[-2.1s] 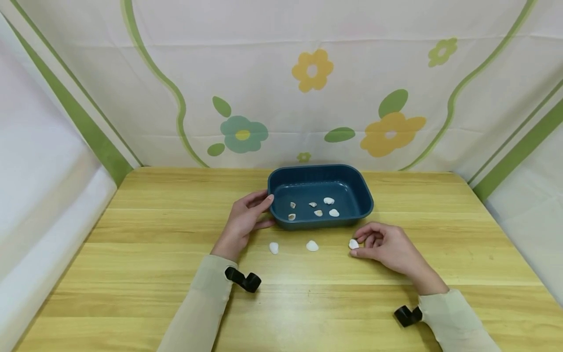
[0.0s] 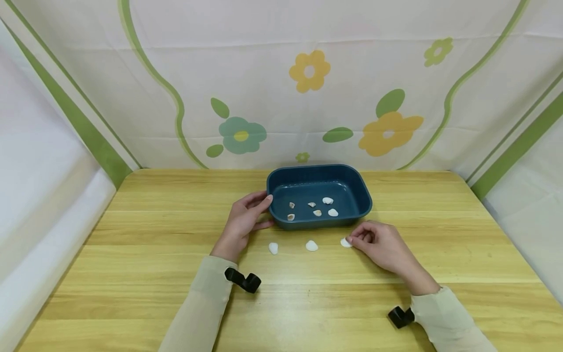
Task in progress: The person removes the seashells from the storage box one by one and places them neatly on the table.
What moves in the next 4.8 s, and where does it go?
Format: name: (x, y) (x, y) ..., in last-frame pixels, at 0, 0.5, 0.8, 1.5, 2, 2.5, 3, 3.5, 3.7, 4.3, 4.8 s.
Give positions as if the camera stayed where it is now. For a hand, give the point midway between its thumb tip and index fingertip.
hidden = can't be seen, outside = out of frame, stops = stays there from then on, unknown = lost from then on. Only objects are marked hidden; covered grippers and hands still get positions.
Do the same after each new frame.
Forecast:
white rounded seashell: (327, 200) (327, 200) (327, 200) (327, 200) (327, 200) (327, 201) (319, 201) (319, 201) (319, 201) (319, 201) (315, 192)
right hand: (351, 241) (352, 236) (362, 227) (346, 203) (328, 195) (329, 199) (321, 200) (319, 202) (320, 203) (321, 203) (315, 195)

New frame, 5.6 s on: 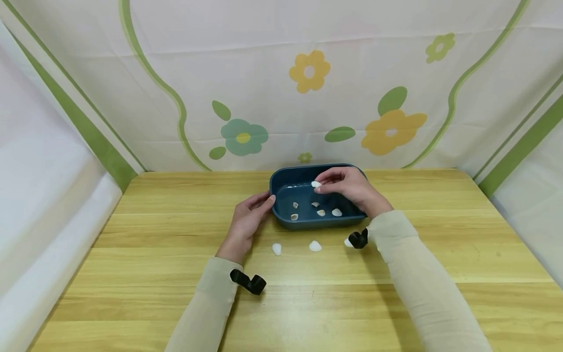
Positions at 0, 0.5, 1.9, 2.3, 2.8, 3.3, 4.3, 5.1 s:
white rounded seashell: (316, 184) (315, 184) (329, 197) (318, 220) (295, 258) (285, 275) stops
right hand: (316, 186) (317, 187) (329, 200) (318, 224) (292, 264) (281, 281) stops

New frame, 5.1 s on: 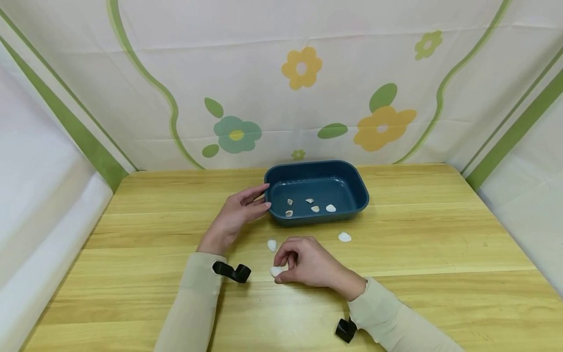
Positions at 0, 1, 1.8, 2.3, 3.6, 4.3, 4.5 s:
right hand: (274, 276) (275, 272) (307, 233) (316, 226) (307, 200) stops

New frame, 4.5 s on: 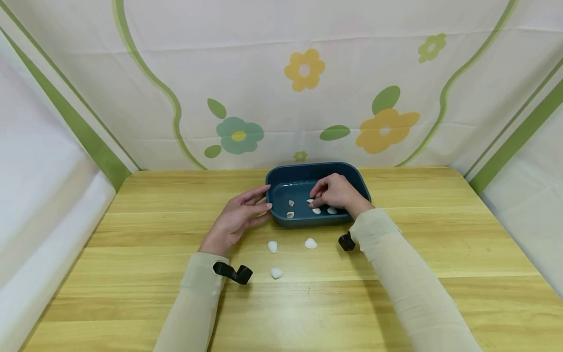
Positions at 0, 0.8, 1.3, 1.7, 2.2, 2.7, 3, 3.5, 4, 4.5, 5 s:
small pale seashell: (311, 200) (311, 200) (310, 199) (310, 198) (312, 181) (316, 183) (315, 199) (315, 224) (313, 253) (313, 260) (313, 262)
right hand: (311, 202) (312, 203) (311, 202) (310, 199) (313, 183) (317, 185) (317, 201) (316, 229) (314, 257) (313, 265) (314, 267)

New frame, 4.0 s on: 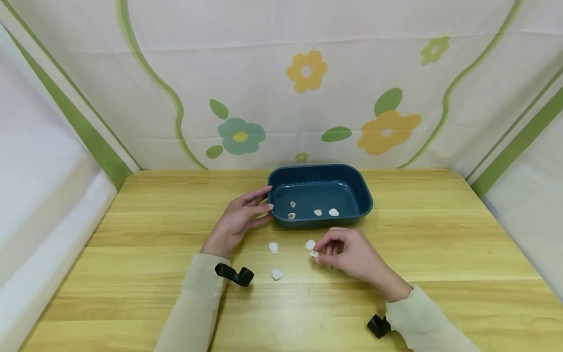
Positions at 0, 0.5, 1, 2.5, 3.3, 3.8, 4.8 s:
small pale seashell: (314, 254) (314, 262) (314, 263) stops
right hand: (315, 259) (314, 267) (315, 269) (317, 266) (335, 238) (310, 207) (292, 204)

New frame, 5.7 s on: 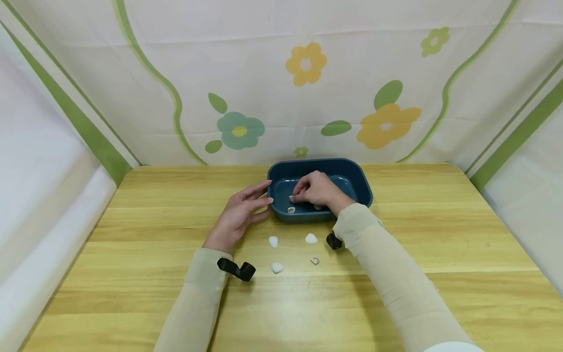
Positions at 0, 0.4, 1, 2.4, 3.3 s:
small brownish seashell: (292, 198) (292, 198) (293, 198) (293, 197) (299, 173)
right hand: (292, 198) (293, 198) (294, 198) (293, 197) (298, 172)

